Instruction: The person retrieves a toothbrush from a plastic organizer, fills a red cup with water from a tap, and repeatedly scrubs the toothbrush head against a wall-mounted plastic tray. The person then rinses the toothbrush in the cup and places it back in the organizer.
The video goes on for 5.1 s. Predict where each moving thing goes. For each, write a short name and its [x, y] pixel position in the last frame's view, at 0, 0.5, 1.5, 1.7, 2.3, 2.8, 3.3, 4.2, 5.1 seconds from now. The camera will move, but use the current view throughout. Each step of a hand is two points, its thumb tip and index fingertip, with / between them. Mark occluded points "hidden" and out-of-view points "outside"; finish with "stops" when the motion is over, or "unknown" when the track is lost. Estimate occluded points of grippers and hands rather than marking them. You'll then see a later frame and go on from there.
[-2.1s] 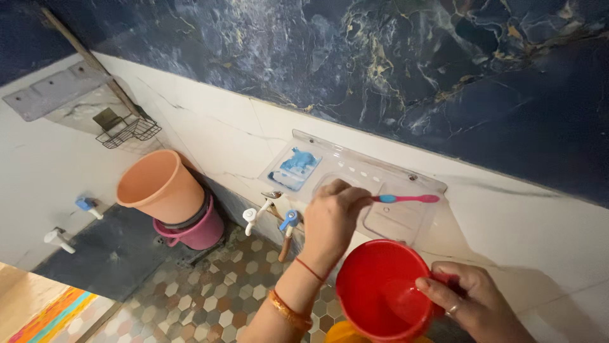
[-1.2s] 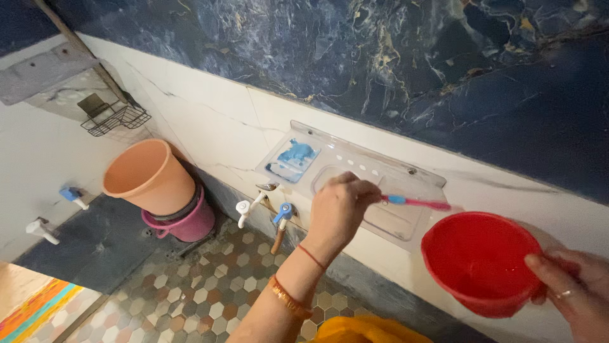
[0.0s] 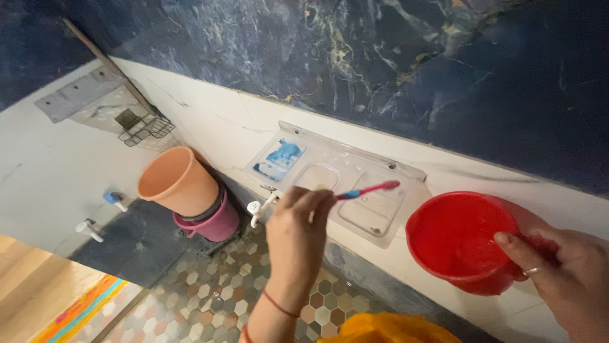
pink and blue toothbrush: [360, 192] [366, 215] [345, 222] [374, 240] [370, 249] [342, 243] [341, 243] [338, 242] [341, 231]
red plastic mug: [465, 242] [463, 239] [463, 244] [460, 246] [452, 245] [462, 242] [465, 245] [464, 244] [441, 208]
left hand: [334, 199]/[329, 194] [341, 231]/[341, 227] [335, 261]/[335, 240] [351, 261]/[346, 249] [351, 272]/[347, 258] [330, 276]/[331, 261] [332, 280]/[327, 268] [329, 276]/[326, 263] [334, 264]/[331, 258]
right hand: [506, 237]/[511, 253] [503, 233]/[509, 253] [503, 242]/[508, 260] [499, 243]/[503, 260] [491, 242]/[502, 263] [500, 235]/[504, 252] [504, 239]/[502, 245] [507, 242]/[507, 255] [444, 201]/[479, 194]

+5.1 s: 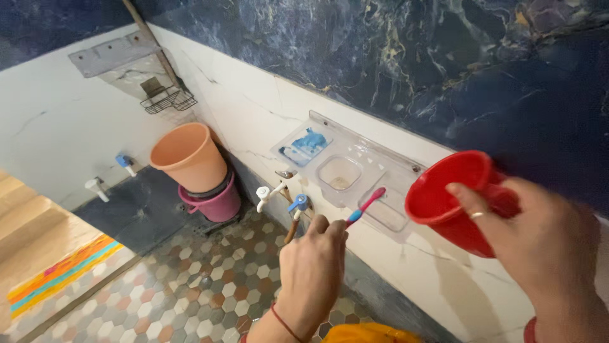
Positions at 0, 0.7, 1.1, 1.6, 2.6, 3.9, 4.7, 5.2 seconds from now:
pink and blue toothbrush: [359, 212] [395, 215] [369, 208] [371, 232] [346, 234] [305, 216] [311, 214] [320, 226]
red plastic mug: [457, 202] [435, 303] [416, 294] [398, 287] [439, 187] [424, 213] [431, 220] [443, 222]
left hand: [349, 241]/[346, 236] [369, 224]/[370, 220] [346, 225]/[349, 220] [338, 246]/[345, 238] [330, 262]/[331, 250] [292, 244]/[294, 229] [297, 238]/[297, 228] [300, 253]/[303, 236]
right hand: [461, 195]/[493, 193] [488, 316]/outside [464, 299]/[453, 322] [439, 287]/[429, 303] [509, 184]/[489, 196] [484, 215]/[471, 228] [492, 226]/[481, 229] [508, 225]/[490, 231]

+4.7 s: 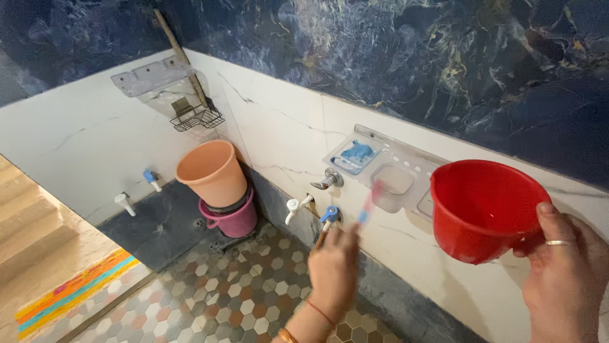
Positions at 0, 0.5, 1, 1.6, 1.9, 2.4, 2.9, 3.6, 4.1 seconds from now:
pink and blue toothbrush: [364, 213] [376, 222] [391, 217] [405, 188] [409, 185] [378, 169] [365, 184] [363, 186] [354, 194]
red plastic mug: [487, 210] [496, 212] [514, 217] [514, 221] [517, 220] [514, 216] [497, 215] [443, 226] [393, 246]
left hand: [352, 235]/[350, 227] [359, 248]/[361, 232] [378, 247]/[376, 233] [396, 212]/[396, 210] [400, 200]/[395, 193] [374, 193]/[374, 191] [351, 207]/[352, 207] [355, 210]/[355, 206] [347, 219]/[345, 213]
right hand: [547, 209]/[534, 215] [560, 209]/[541, 218] [581, 216]/[556, 222] [580, 219]/[562, 231] [586, 220]/[563, 223] [582, 215]/[559, 217] [560, 207]/[539, 222] [494, 222]/[487, 234] [432, 233]/[434, 253]

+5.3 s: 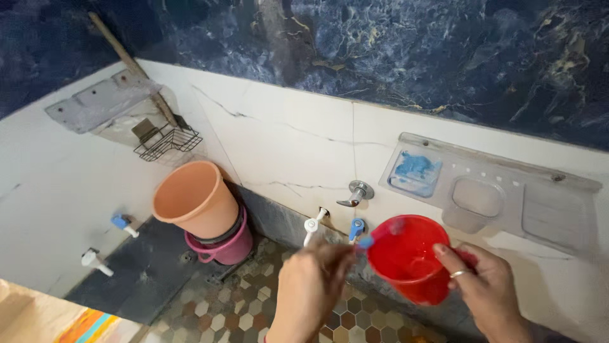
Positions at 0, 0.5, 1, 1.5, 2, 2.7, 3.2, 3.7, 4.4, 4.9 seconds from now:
pink and blue toothbrush: [369, 241] [365, 227] [375, 174] [360, 194] [390, 148] [381, 147] [411, 148] [389, 141] [386, 138] [391, 136]
red plastic mug: [411, 257] [401, 248] [400, 246] [404, 245] [404, 248] [404, 251] [403, 250] [415, 249] stops
left hand: [350, 260]/[351, 253] [341, 241]/[346, 233] [360, 189]/[358, 183] [345, 210]/[343, 201] [365, 153]/[366, 151] [359, 145]/[358, 144] [380, 145]/[379, 142] [367, 139]/[368, 135] [365, 138]/[368, 130] [371, 136]/[370, 131]
right hand: [442, 251]/[440, 264] [430, 243]/[434, 262] [431, 240]/[434, 256] [433, 239]/[435, 254] [433, 245]/[435, 258] [430, 247]/[437, 268] [433, 245]/[439, 266] [448, 249]/[449, 267] stops

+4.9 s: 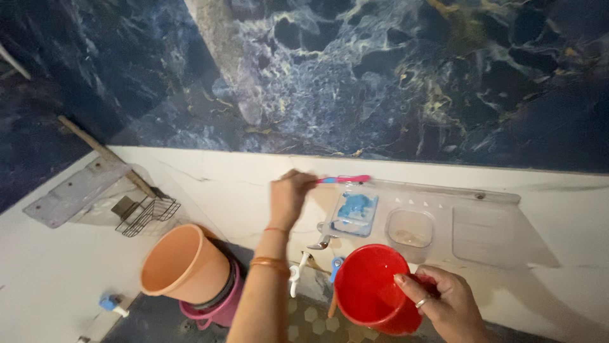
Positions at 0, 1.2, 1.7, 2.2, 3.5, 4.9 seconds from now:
pink and blue toothbrush: [335, 180] [338, 192] [332, 206] [373, 180] [485, 175] [505, 209]
red plastic mug: [375, 288] [397, 285] [395, 285] [410, 282] [446, 288] outside
left hand: [317, 183]/[315, 179] [341, 236]/[345, 241] [326, 227]/[329, 221] [354, 180]/[354, 178] [444, 175]/[451, 174] [476, 203]/[474, 203]
right hand: [403, 279]/[408, 292] [429, 275]/[436, 294] [424, 272]/[432, 291] [451, 277]/[453, 291] [496, 280]/[494, 298] outside

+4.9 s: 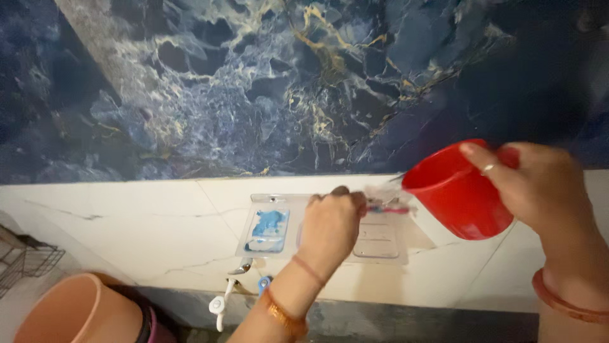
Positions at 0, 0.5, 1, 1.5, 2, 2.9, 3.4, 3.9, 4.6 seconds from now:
pink and blue toothbrush: [379, 208] [366, 192] [336, 178] [312, 184] [252, 191] [204, 199] [223, 209] [256, 201] [344, 190]
red plastic mug: [461, 189] [500, 239] [482, 248] [440, 243] [408, 238] [418, 236] [417, 236] [418, 244] [453, 254]
left hand: [358, 206]/[357, 206] [340, 190]/[342, 188] [311, 178]/[311, 174] [284, 190]/[283, 185] [230, 200]/[226, 196] [188, 212]/[185, 211] [205, 217]/[203, 214] [235, 204]/[232, 202] [319, 187]/[319, 185]
right hand: [472, 148]/[488, 172] [532, 218]/[531, 237] [520, 230]/[521, 250] [476, 221]/[481, 243] [444, 214]/[452, 238] [450, 215]/[449, 233] [451, 216]/[452, 235] [455, 221]/[457, 240] [480, 236]/[483, 259]

